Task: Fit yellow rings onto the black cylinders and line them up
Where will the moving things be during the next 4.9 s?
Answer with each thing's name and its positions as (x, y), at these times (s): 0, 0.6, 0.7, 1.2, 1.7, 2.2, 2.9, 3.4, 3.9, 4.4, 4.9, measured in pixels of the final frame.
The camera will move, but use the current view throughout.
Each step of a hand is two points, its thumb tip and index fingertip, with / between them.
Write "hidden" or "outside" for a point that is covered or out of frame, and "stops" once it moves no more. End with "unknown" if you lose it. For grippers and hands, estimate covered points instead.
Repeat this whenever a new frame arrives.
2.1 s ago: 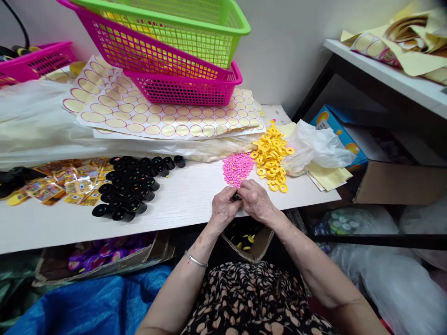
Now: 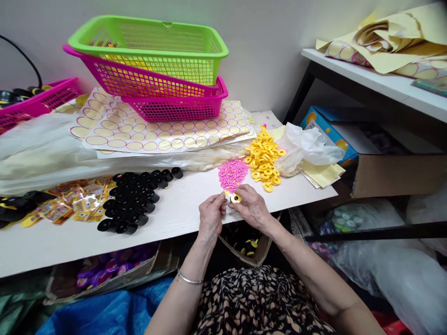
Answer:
black cylinder: (235, 201) (236, 200) (236, 200) (236, 203) (234, 203) (237, 197) (236, 199) (246, 224) (272, 257) (274, 261) (266, 251)
yellow ring with cap: (235, 198) (236, 197) (237, 197) (236, 200) (235, 200) (237, 194) (238, 194) (247, 220) (271, 252) (273, 257) (265, 247)
left hand: (227, 193)/(226, 196) (236, 193)/(235, 197) (235, 193)/(235, 197) (236, 194)/(235, 200) (235, 193)/(232, 199) (240, 190)/(234, 194) (232, 191)/(230, 191) (255, 230)/(252, 215) (278, 269)/(279, 243) (279, 273)/(285, 256) (271, 262)/(271, 245)
right hand: (233, 204)/(231, 196) (232, 203)/(231, 197) (231, 203)/(230, 196) (235, 193)/(233, 195) (235, 193)/(234, 197) (232, 198)/(234, 194) (236, 197)/(237, 196) (259, 216)/(252, 220) (277, 247)/(268, 244) (278, 274)/(264, 252) (267, 264)/(254, 237)

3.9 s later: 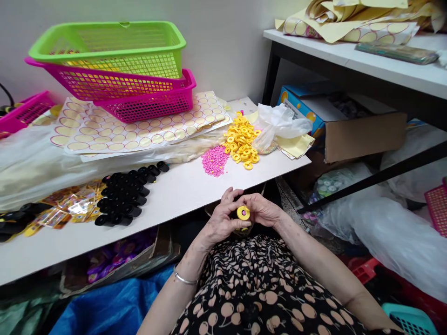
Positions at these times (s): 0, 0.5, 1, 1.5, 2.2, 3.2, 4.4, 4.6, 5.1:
yellow ring with cap: (243, 213) (247, 218) (241, 213) (235, 219) hidden hidden hidden hidden hidden
left hand: (250, 226)/(251, 206) (253, 230)/(258, 216) (248, 224)/(248, 211) (158, 195)/(156, 192) (151, 185)/(150, 189) (203, 182)/(198, 176) (204, 181)/(199, 175) stops
right hand: (245, 207)/(240, 208) (249, 228)/(239, 215) (241, 224)/(231, 206) (238, 220)/(232, 217) (244, 168)/(247, 167) (214, 174)/(213, 175) (224, 176)/(222, 179) (223, 177)/(221, 179) (198, 175)/(196, 178)

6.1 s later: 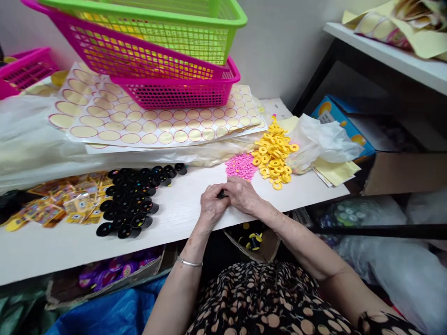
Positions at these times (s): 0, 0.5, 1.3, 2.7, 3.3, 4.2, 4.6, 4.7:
black cylinder: (221, 194) (225, 191) (228, 194) (227, 195) (226, 198) (228, 201) stops
yellow ring with cap: hidden (278, 184) (284, 183) (227, 192) (225, 195) (220, 194) (225, 195) (226, 197)
left hand: (229, 196)/(230, 189) (234, 197)/(228, 186) (229, 196)/(225, 192) (225, 191)/(222, 190) (226, 188)/(224, 190) (227, 195)/(224, 197) (233, 198)/(228, 196) (235, 201)/(229, 198)
right hand: (227, 191)/(222, 193) (275, 187)/(281, 186) (289, 187)/(290, 189) (229, 195)/(226, 192) (227, 185)/(226, 192) (227, 186)/(227, 194) (229, 192)/(231, 198) (230, 195)/(232, 199)

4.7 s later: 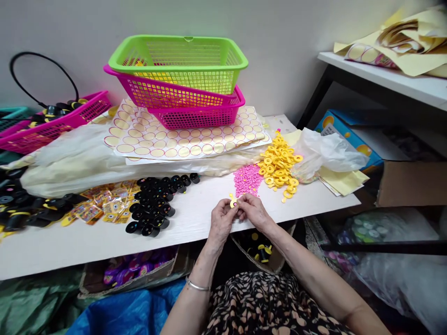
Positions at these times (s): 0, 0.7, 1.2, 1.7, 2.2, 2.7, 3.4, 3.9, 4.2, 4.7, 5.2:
black cylinder: (235, 207) (262, 224) (266, 231) (266, 237) (284, 255) hidden hidden hidden hidden hidden hidden
yellow ring with cap: (233, 202) (262, 218) (266, 224) (267, 232) (283, 252) (286, 251) (279, 256) (275, 256) (271, 257) hidden hidden
left hand: (241, 205)/(236, 203) (262, 218)/(263, 214) (265, 223)/(265, 223) (276, 244)/(273, 230) (293, 268)/(293, 252) (291, 263)/(296, 255) (286, 266)/(290, 261) (285, 269)/(286, 259) (278, 277)/(275, 250) (172, 222)/(158, 223) (172, 224)/(161, 221)
right hand: (237, 200)/(239, 204) (263, 228)/(261, 215) (264, 237)/(261, 223) (277, 227)/(268, 229) (288, 259)/(272, 243) (287, 264)/(274, 241) (279, 270)/(267, 244) (274, 268)/(264, 244) (268, 267)/(258, 248) (263, 253)/(256, 252) (261, 216)/(259, 216)

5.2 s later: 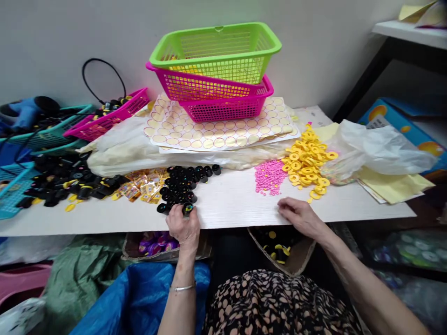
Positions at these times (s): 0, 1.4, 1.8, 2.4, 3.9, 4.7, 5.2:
black cylinder: (188, 208) (256, 200) (255, 200) (257, 201) stops
yellow ring with cap: hidden hidden hidden hidden (296, 182) (258, 199) (260, 198)
left hand: (193, 208)/(184, 205) (259, 206)/(255, 197) (261, 206)/(256, 196) (259, 207)/(262, 196) (257, 202)/(251, 195) (251, 194)/(252, 201) (258, 194)/(257, 199)
right hand: (281, 211)/(278, 212) (274, 196)/(273, 199) (275, 197)/(273, 199) (260, 198)/(258, 202) (297, 185)/(299, 179) (258, 204)/(258, 199) (259, 204)/(259, 199)

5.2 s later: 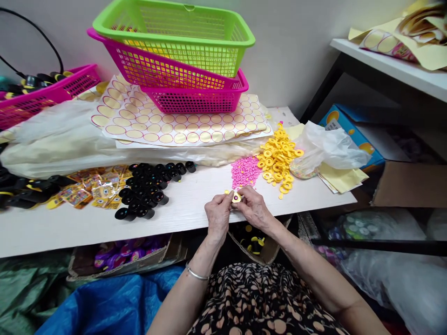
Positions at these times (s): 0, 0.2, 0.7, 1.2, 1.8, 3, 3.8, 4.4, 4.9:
black cylinder: (236, 201) (237, 201) (239, 200) (238, 203) (237, 200) (257, 232) (237, 203) (236, 204) (234, 206)
yellow ring with cap: (236, 197) (237, 197) (238, 197) (238, 200) (236, 198) (259, 229) (237, 200) (236, 200) (234, 204)
left hand: (234, 193)/(233, 198) (235, 193)/(234, 197) (236, 196)/(235, 196) (238, 194)/(235, 197) (237, 191)/(234, 197) (261, 236)/(266, 226) (240, 206)/(241, 200) (232, 198)/(234, 199) (235, 197)/(236, 201)
right hand: (235, 203)/(235, 199) (235, 203)/(235, 199) (237, 203)/(237, 199) (240, 196)/(237, 197) (238, 191)/(237, 196) (265, 211)/(256, 223) (236, 205)/(239, 202) (232, 205)/(231, 201) (235, 196)/(234, 202)

